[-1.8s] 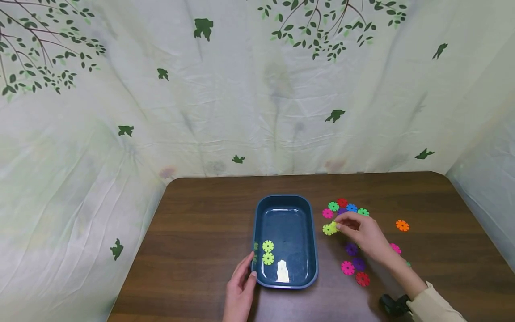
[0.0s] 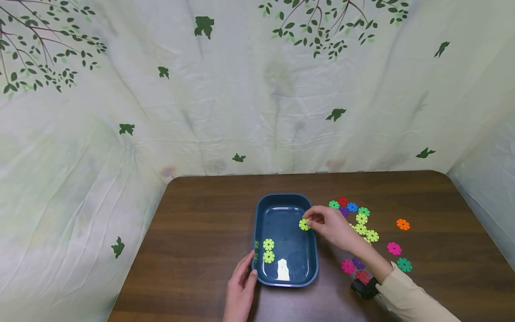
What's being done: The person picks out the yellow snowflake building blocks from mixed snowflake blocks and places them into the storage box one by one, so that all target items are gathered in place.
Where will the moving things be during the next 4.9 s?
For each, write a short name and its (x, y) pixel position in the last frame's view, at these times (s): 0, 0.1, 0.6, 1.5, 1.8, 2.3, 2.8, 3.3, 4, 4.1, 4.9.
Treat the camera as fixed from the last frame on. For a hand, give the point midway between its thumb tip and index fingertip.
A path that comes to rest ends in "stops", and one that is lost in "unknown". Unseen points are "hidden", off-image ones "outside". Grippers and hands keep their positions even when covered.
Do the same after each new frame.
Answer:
yellow snowflake block: (304, 224) (303, 226) (298, 229) (285, 230) (278, 227) (271, 226) (270, 227) (270, 230) stops
right hand: (297, 222) (295, 223) (291, 226) (275, 226) (270, 222) (263, 221) stops

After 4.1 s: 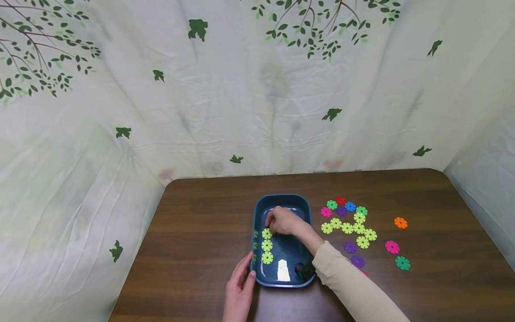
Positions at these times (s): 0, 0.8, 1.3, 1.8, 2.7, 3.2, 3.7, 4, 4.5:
right hand: (260, 227) (261, 224) (271, 226) (280, 228) (304, 234) (319, 238) (340, 239) (349, 239) (359, 237)

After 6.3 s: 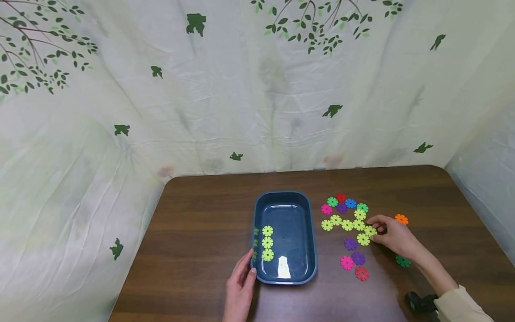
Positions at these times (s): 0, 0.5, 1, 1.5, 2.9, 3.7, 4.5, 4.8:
yellow snowflake block: (370, 232) (370, 231) (371, 231) (372, 231) (361, 227) (339, 221) (318, 218) (311, 216)
right hand: (360, 231) (361, 231) (361, 232) (361, 232) (354, 226) (334, 221) (313, 218) (307, 216)

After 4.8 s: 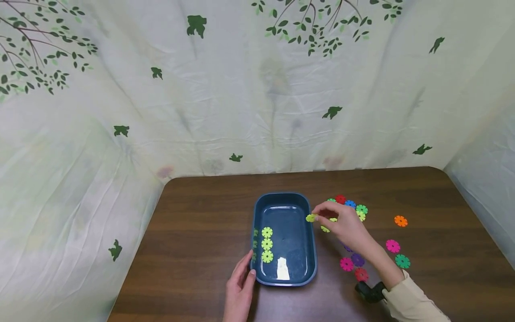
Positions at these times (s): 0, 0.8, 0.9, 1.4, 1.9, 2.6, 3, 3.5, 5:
yellow snowflake block: (311, 217) (292, 216) (290, 217) (280, 218) (272, 218) (268, 220) stops
right hand: (306, 217) (285, 214) (283, 215) (273, 215) (265, 215) (260, 216) (261, 216) (262, 217) (261, 213)

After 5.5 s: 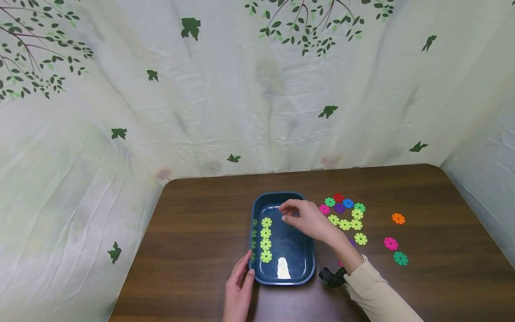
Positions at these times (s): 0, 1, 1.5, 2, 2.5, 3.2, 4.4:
yellow snowflake block: (325, 224) (325, 224) (324, 226) (327, 226) (329, 226) (328, 221) (299, 214)
right hand: (273, 215) (311, 221) (314, 225) (316, 226) (320, 227) (321, 220) (292, 213)

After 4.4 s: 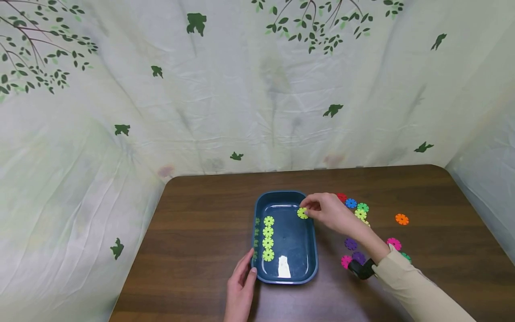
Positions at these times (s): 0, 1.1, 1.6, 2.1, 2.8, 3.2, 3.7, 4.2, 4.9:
yellow snowflake block: (303, 213) (282, 211) (274, 210) (271, 209) (272, 210) stops
right hand: (295, 212) (274, 208) (267, 207) (264, 205) (267, 207) (266, 208) (266, 209) (265, 207) (264, 200)

